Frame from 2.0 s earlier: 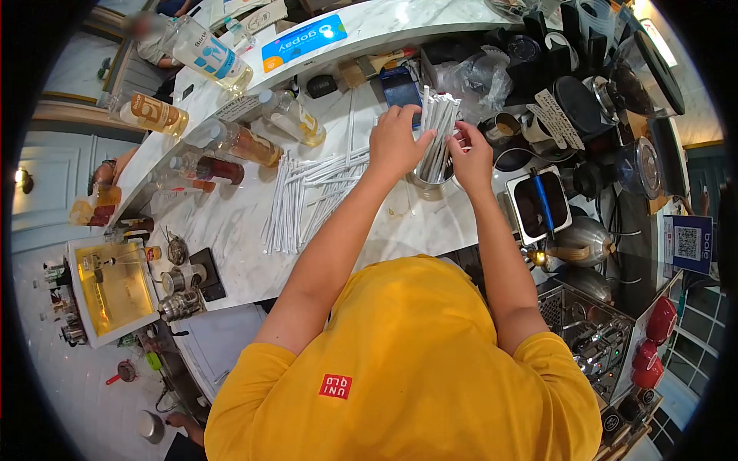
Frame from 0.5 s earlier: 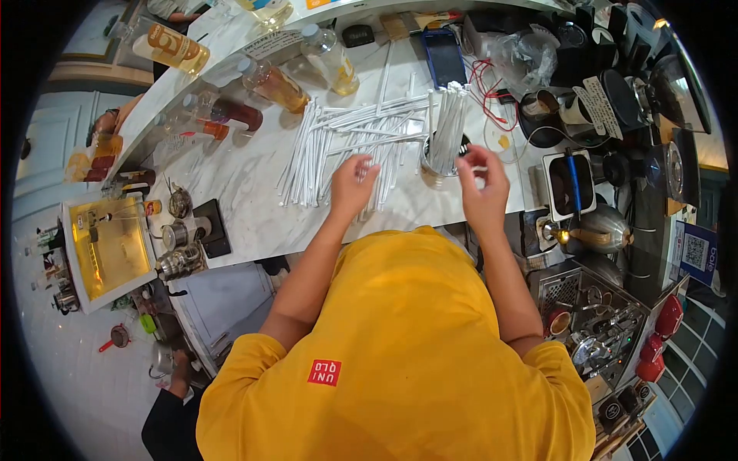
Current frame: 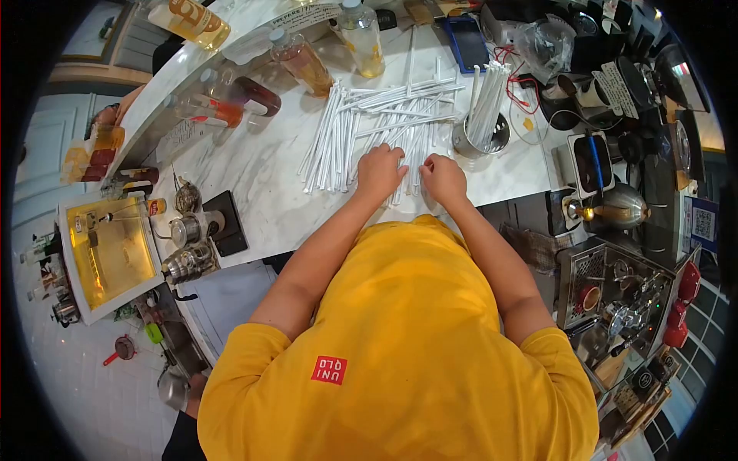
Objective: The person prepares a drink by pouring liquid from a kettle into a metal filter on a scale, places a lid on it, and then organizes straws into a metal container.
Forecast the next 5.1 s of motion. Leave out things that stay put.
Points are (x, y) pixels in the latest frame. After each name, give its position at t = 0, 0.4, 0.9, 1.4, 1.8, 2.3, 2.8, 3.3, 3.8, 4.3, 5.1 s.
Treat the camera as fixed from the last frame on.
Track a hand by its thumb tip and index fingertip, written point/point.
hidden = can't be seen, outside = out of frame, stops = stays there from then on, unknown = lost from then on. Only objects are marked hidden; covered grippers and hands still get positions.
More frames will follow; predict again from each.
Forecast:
white wrapped straw: hidden (424, 159) (489, 169) hidden hidden hidden hidden hidden hidden hidden hidden
white wrapped straw: hidden hidden (406, 132) (442, 87) hidden hidden hidden hidden hidden hidden hidden
white wrapped straw: hidden hidden hidden hidden hidden hidden (434, 149) (452, 151) (463, 132) (548, 113) hidden
white wrapped straw: hidden hidden hidden hidden hidden hidden hidden (405, 159) (394, 164) (406, 121) hidden
left hand: (405, 171)/(400, 159) (401, 169)/(396, 161) (407, 155)/(403, 152) (450, 114)/(443, 108) (489, 108)/(481, 94) (411, 172)/(399, 170) (410, 175)/(400, 171) (401, 170)/(396, 170) (381, 181)/(378, 188) (406, 163)/(406, 165) (476, 133)/(463, 108)
right hand: (420, 168)/(427, 167) (420, 173)/(427, 176) (500, 173)/(509, 167) (524, 104)/(535, 94) (533, 145)/(532, 141) (457, 178)/(459, 178) (433, 170)/(441, 170) (455, 163)/(459, 159) (504, 136)/(507, 123) (580, 106)/(584, 83) (535, 128)/(538, 116)

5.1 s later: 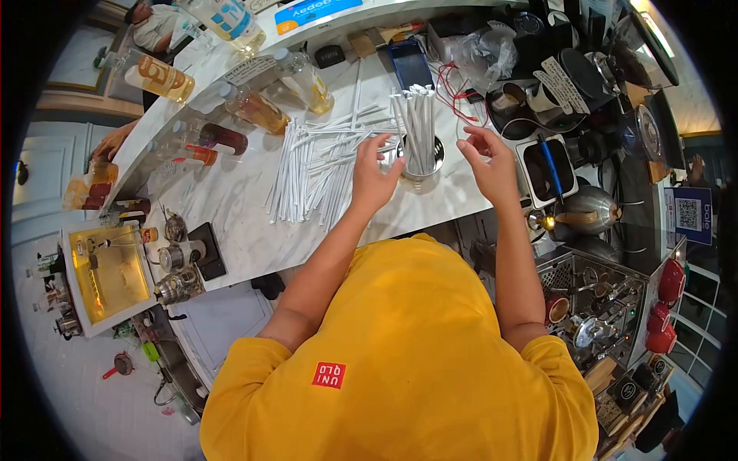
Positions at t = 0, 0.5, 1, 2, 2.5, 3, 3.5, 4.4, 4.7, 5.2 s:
white wrapped straw: hidden hidden hidden hidden hidden hidden (376, 191) (392, 218) (451, 89) hidden
white wrapped straw: hidden hidden hidden hidden hidden hidden (364, 185) (331, 212) (334, 150) (402, 89)
left hand: (403, 159)/(390, 136) (414, 137)/(401, 131) (407, 137)/(400, 124) (405, 139)/(400, 132) (400, 133)/(394, 129) (369, 162)/(359, 150) (367, 204)/(360, 203) (328, 213)/(328, 223) (342, 183)/(341, 186) (402, 133)/(394, 121)
right hand: (459, 145)/(464, 132) (432, 131)/(433, 121) (424, 138)/(422, 123) (418, 137)/(420, 131) (422, 132)/(424, 126) (431, 139)/(443, 120) (376, 205)/(383, 203) (398, 229)/(401, 240) (428, 133)/(433, 131) (450, 160)/(456, 163)

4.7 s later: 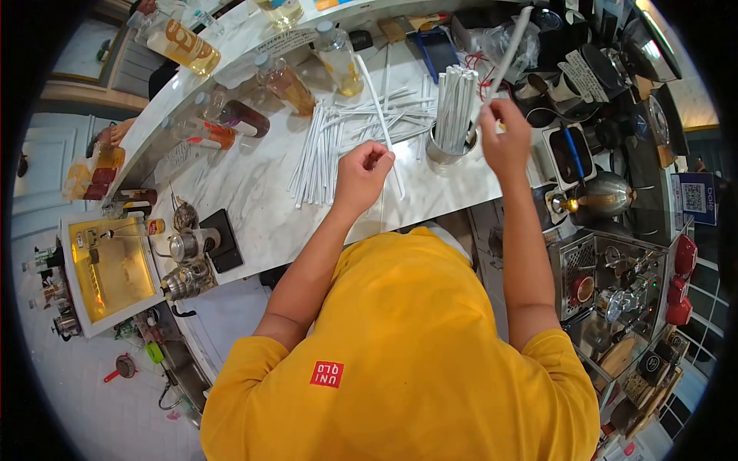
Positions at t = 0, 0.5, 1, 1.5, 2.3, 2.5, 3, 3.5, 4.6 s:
white wrapped straw: (382, 122) (451, 67) hidden hidden hidden hidden hidden hidden hidden
white wrapped straw: hidden hidden hidden hidden (332, 192) (340, 185) (354, 178) (363, 141) hidden
white wrapped straw: hidden hidden hidden hidden hidden (391, 183) (397, 179) (484, 97) hidden
left hand: (390, 156)/(388, 160) (452, 108)/(444, 96) (383, 186)/(374, 183) (379, 190)/(372, 190) (333, 181)/(333, 191) (338, 179)/(339, 188) (349, 172)/(351, 180) (364, 149)/(362, 151) (439, 131)/(423, 108)
right hand: (482, 108)/(485, 107) (490, 139)/(494, 143) (450, 163)/(453, 160) (406, 173)/(410, 174) (379, 181)/(394, 181) (387, 179)/(402, 181) (398, 176)/(405, 187) (476, 131)/(477, 131) (469, 133)/(479, 114)

